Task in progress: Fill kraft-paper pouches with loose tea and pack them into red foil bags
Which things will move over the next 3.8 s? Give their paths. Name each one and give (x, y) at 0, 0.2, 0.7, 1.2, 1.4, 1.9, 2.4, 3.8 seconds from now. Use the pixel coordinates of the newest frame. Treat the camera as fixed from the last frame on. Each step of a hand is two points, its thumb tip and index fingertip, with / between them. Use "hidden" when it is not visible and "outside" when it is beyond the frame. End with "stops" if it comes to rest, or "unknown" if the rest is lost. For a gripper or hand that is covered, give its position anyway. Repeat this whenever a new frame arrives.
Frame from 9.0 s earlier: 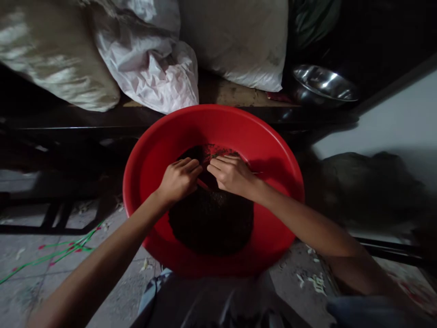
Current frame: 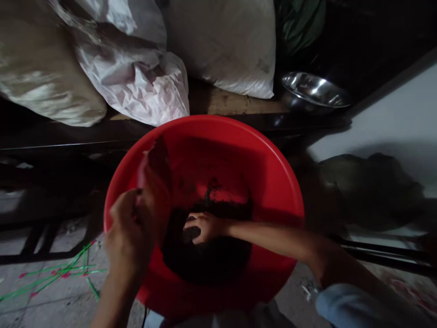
red kraft-lined pouch: hidden (194, 182) (199, 174) (196, 177) (199, 179) (187, 174) (176, 175) (180, 176)
right hand: (193, 244)/(183, 230) (202, 233)/(198, 225) (221, 175)/(225, 166) (241, 173)/(225, 164) (236, 173)/(223, 170) (223, 192)/(223, 181) (200, 250)/(192, 231) (213, 234)/(222, 217)

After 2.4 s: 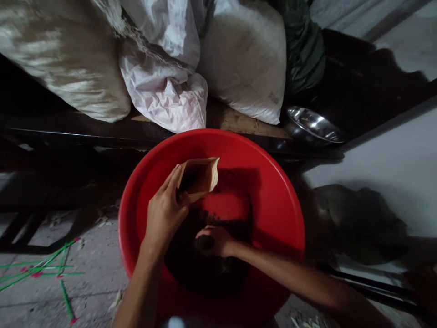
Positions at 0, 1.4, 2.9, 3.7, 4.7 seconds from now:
left hand: (182, 192)/(183, 163) (192, 195)/(189, 160) (189, 195)/(190, 162) (191, 196)/(193, 163) (190, 189)/(183, 157)
right hand: (201, 258)/(194, 237) (215, 243)/(223, 227) unknown

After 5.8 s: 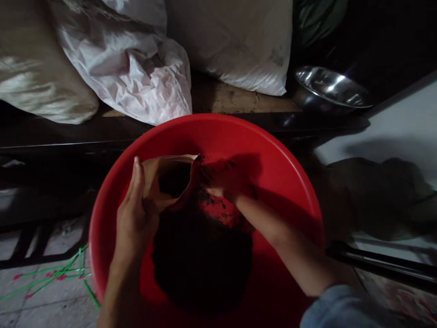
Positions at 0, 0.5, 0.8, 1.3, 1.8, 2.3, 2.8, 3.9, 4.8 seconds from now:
red kraft-lined pouch: (171, 180) (171, 186) (172, 187) (179, 198) (167, 206) (182, 190) (179, 193) (179, 194) (184, 200)
left hand: (150, 198)/(136, 159) (149, 204)/(140, 162) (146, 207)/(138, 162) (153, 219)/(153, 173) (159, 212)/(139, 172) (148, 201)/(151, 195) (150, 204)/(155, 196) (149, 203)/(154, 196) (152, 209)/(163, 197)
right hand: (201, 182)/(198, 173) (180, 227)/(175, 211) (164, 257)/(157, 232) (179, 280)/(174, 263) (156, 193)/(152, 178) (233, 191)/(229, 182) (192, 282)/(186, 244) (228, 166)/(215, 162) (204, 217)/(199, 203)

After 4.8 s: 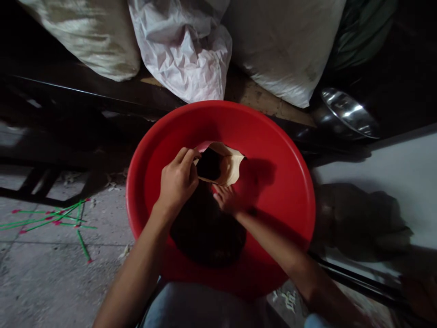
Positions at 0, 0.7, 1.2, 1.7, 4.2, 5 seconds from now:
left hand: (190, 164)/(201, 157) (189, 162)/(199, 156) (189, 160)/(202, 151) (191, 161)/(203, 152) (194, 162)/(207, 149) (194, 158)/(207, 145)
right hand: (211, 194)/(209, 181) (193, 241)/(190, 230) (255, 157)/(247, 152) (202, 228)/(211, 209) (273, 181)/(255, 181) unknown

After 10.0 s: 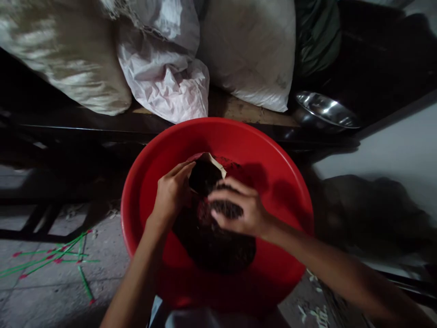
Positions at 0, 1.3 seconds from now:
red kraft-lined pouch: (206, 174) (195, 181)
left hand: (185, 173)/(196, 162) (179, 161)/(174, 166)

